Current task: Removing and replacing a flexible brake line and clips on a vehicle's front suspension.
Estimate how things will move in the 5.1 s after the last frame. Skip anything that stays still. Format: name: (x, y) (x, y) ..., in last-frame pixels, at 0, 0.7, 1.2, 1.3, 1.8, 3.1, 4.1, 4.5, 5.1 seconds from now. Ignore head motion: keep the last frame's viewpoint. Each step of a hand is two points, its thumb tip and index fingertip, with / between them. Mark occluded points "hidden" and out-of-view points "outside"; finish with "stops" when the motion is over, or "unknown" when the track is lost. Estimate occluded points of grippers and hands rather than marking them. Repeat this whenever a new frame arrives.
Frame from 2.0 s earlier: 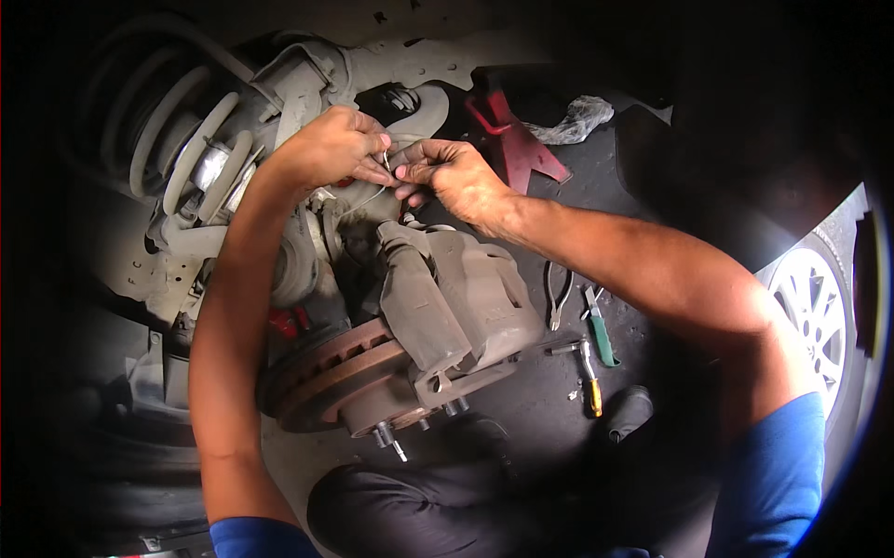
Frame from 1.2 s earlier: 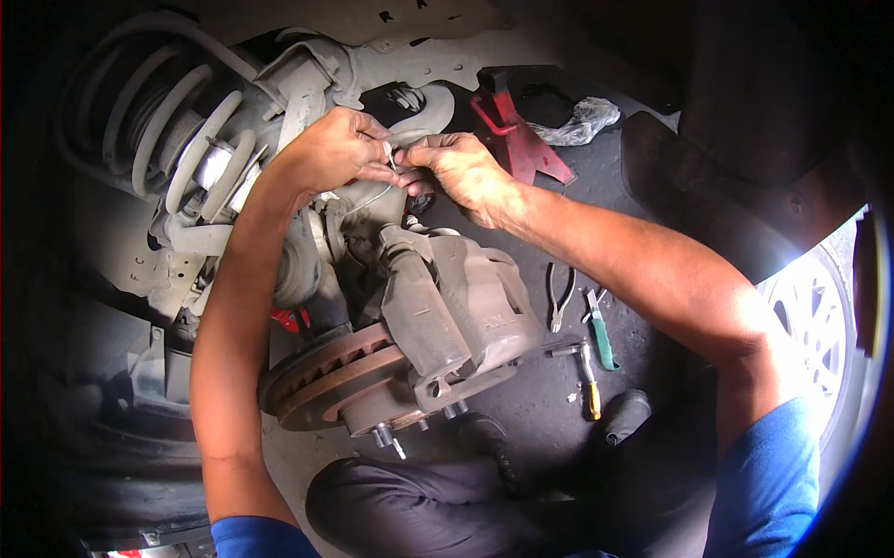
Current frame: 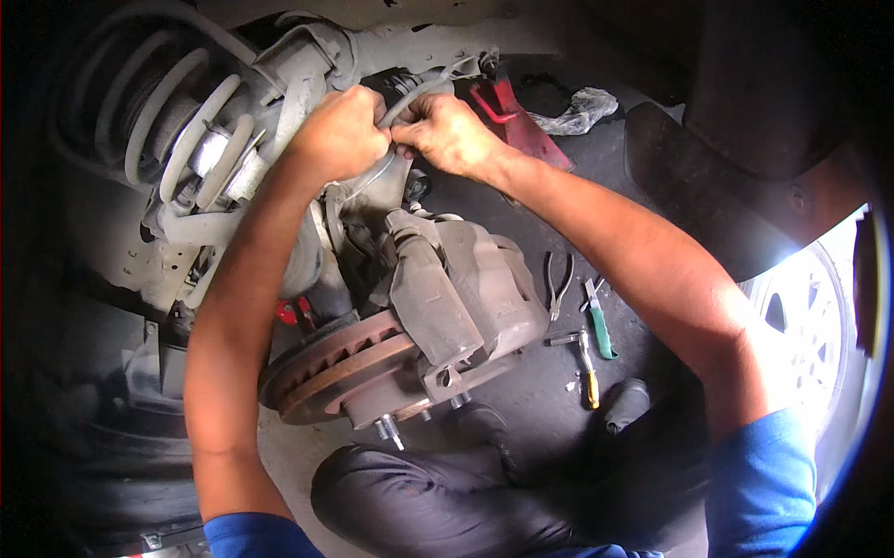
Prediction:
metal cutting pliers: (557, 287) (557, 287) (557, 287) (557, 287) (560, 295) (432, 152) stops
left hand: (372, 135)/(367, 124) (378, 122)/(376, 120) (387, 113)/(381, 111) (385, 115)/(382, 114) (392, 126)/(388, 124) (391, 115)/(389, 117) (393, 114)/(388, 116) (393, 115)/(390, 116) (402, 112)/(390, 119)
right hand: (390, 131)/(397, 136) (401, 120)/(394, 127) (552, 249)/(556, 250) (572, 277)/(569, 272) (556, 297)/(545, 289) (418, 161)/(415, 163) (427, 162)/(426, 146) (415, 162)/(429, 156) (409, 158)/(423, 165)

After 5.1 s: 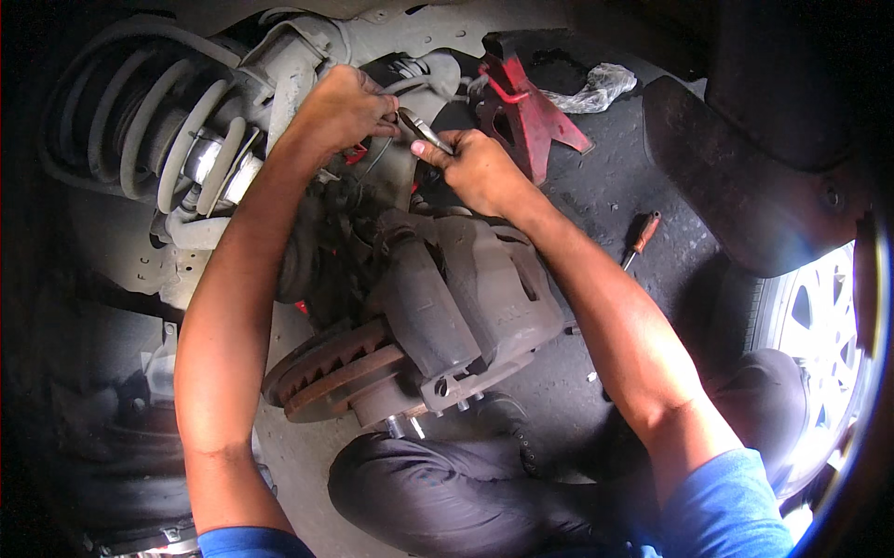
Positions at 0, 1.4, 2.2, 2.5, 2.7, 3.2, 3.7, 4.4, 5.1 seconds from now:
metal cutting pliers: (430, 137) (424, 137) (431, 141) (433, 144) (431, 146) (439, 157) stops
thin grey flexible brake line with clips: (394, 106) (386, 110) (394, 122) (396, 130) (395, 136) (397, 152) (400, 155) (395, 156) (396, 145)
left hand: (402, 99)/(392, 107) (382, 102)/(372, 95) (389, 117)/(386, 107) (401, 130)/(389, 117) (395, 129)/(383, 124) (383, 150)/(374, 137) (391, 154)/(389, 144) (386, 168)/(381, 153) (394, 139)/(386, 128)
right hand: (413, 147)/(431, 152) (409, 148)/(422, 157) (419, 153)/(431, 159) (420, 154)/(434, 160) (417, 156)/(433, 164) (423, 164)/(437, 181) (432, 164)/(440, 176) (434, 167)/(439, 184) (431, 168)/(436, 189)

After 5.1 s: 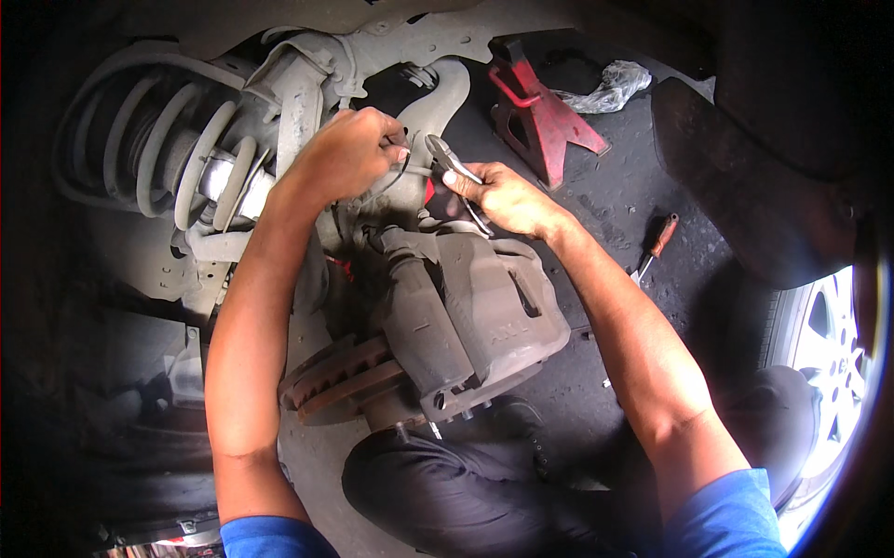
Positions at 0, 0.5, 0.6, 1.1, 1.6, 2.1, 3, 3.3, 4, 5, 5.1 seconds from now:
metal cutting pliers: (455, 166) (434, 137) (437, 134) (442, 138) (454, 138) (451, 136) (440, 132) (437, 130) (449, 131) stops
left hand: (403, 150)/(395, 139) (411, 168)/(401, 150) (411, 167)/(400, 147) (407, 170)/(399, 159) (394, 154)/(392, 140) (403, 158)/(399, 147) (401, 134)/(400, 135) (397, 125)/(394, 126) (401, 132)/(401, 130) (409, 126)/(404, 137) (410, 128)/(404, 140)
right hand: (442, 177)/(448, 198) (411, 153)/(417, 164) (415, 146)/(417, 159) (419, 148)/(423, 165) (428, 154)/(428, 162) (420, 165)/(423, 162) (418, 157)/(414, 162) (416, 158)/(411, 160) (415, 155)/(416, 149) (420, 148)/(416, 144) (421, 148)/(417, 145)

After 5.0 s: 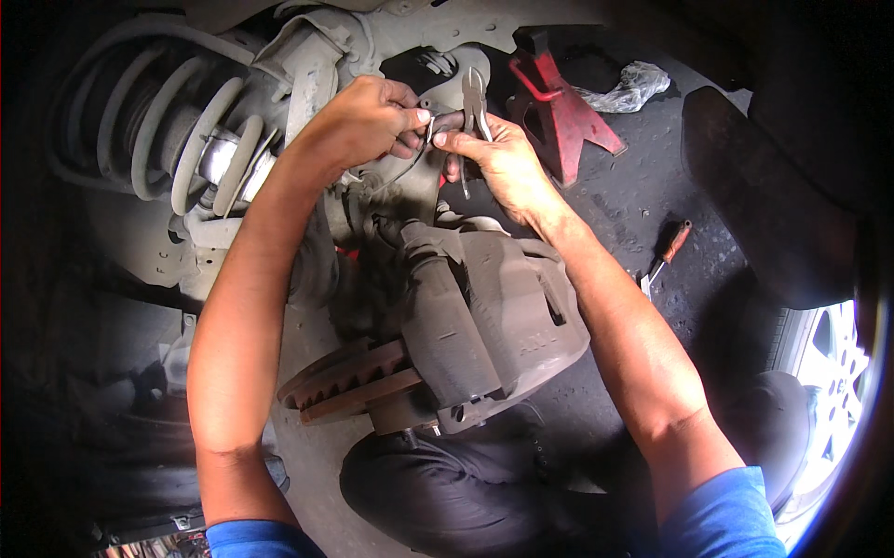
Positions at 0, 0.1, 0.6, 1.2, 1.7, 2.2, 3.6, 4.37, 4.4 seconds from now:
left hand: (429, 113)/(421, 124) (429, 115)/(422, 128) (431, 118)/(429, 135) (427, 121)/(422, 139) (430, 120)/(425, 140) (428, 123)/(421, 141) (429, 142)/(427, 137) stops

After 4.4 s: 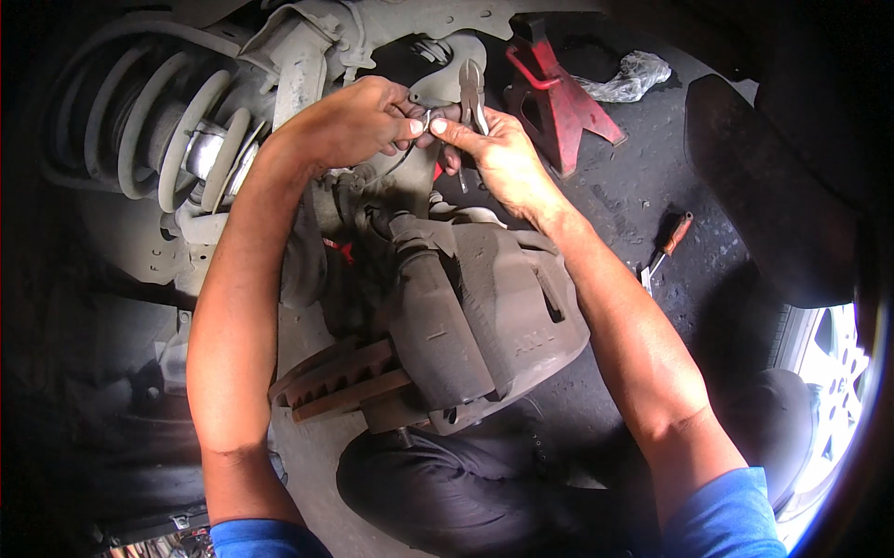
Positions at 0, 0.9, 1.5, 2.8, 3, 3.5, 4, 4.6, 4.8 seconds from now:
metal cutting pliers: (472, 109) (472, 108) (475, 106) (492, 115) (493, 118) (494, 115) (493, 111) (477, 112) (472, 113)
left hand: (418, 128)/(417, 127) (420, 129)/(416, 128) (425, 110)/(413, 123) (424, 128)/(420, 126) (424, 119)/(419, 123) (421, 114)/(418, 120) (418, 118)/(421, 118) (430, 113)/(420, 116) (430, 109)/(419, 114)
right hand: (431, 124)/(425, 131) (431, 124)/(425, 129) (435, 121)/(429, 134) (464, 103)/(455, 109) (464, 108)/(455, 112) (464, 105)/(452, 113) (461, 103)/(449, 112) (427, 129)/(433, 126) (423, 129)/(428, 130)

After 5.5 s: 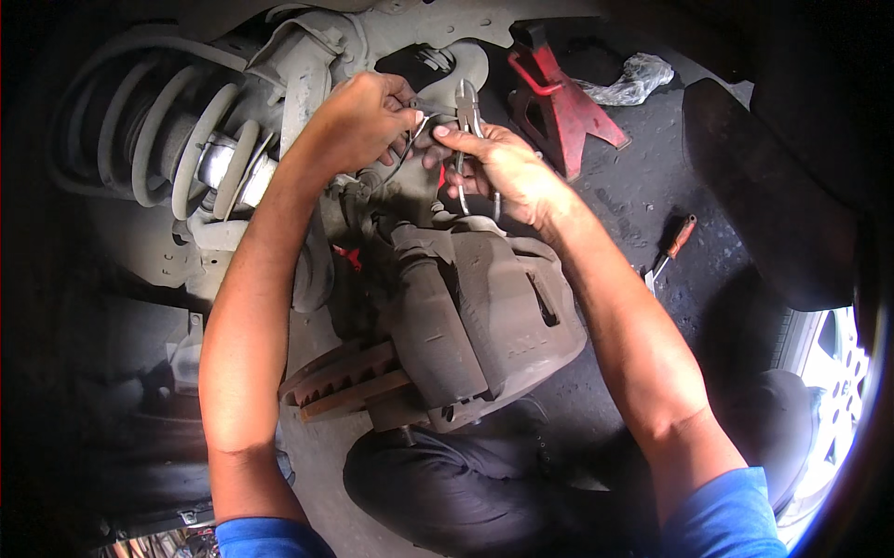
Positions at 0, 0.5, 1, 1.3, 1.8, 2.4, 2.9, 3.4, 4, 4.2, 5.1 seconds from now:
metal cutting pliers: (469, 123) (506, 105) (485, 112) (496, 106) (503, 123) (506, 124) (500, 124) (500, 119) (497, 120) (496, 122) hidden
thin grey flexible brake line with clips: (423, 123) (428, 130) (432, 136) (434, 138) (433, 139) (433, 142) (430, 144) (428, 140) (427, 138) (428, 138) (427, 125)
left hand: (424, 115)/(413, 114) (427, 127)/(421, 125) (430, 131)/(427, 129) (426, 135)/(426, 131) (431, 137)/(433, 130) (430, 137)/(435, 133) (430, 137)/(436, 133) (429, 130)/(436, 127) (429, 129)/(436, 127) (426, 128)/(434, 128) (434, 139)/(425, 143)
right hand: (436, 130)/(429, 145) (504, 129)/(516, 101) (513, 112)/(517, 103) (518, 108)/(529, 105) (505, 139)/(513, 135) (512, 142)/(514, 139) (505, 145)/(505, 141) (508, 138)/(502, 132) (498, 145)/(494, 133) (486, 147)/(509, 132) (599, 205)/(606, 199)

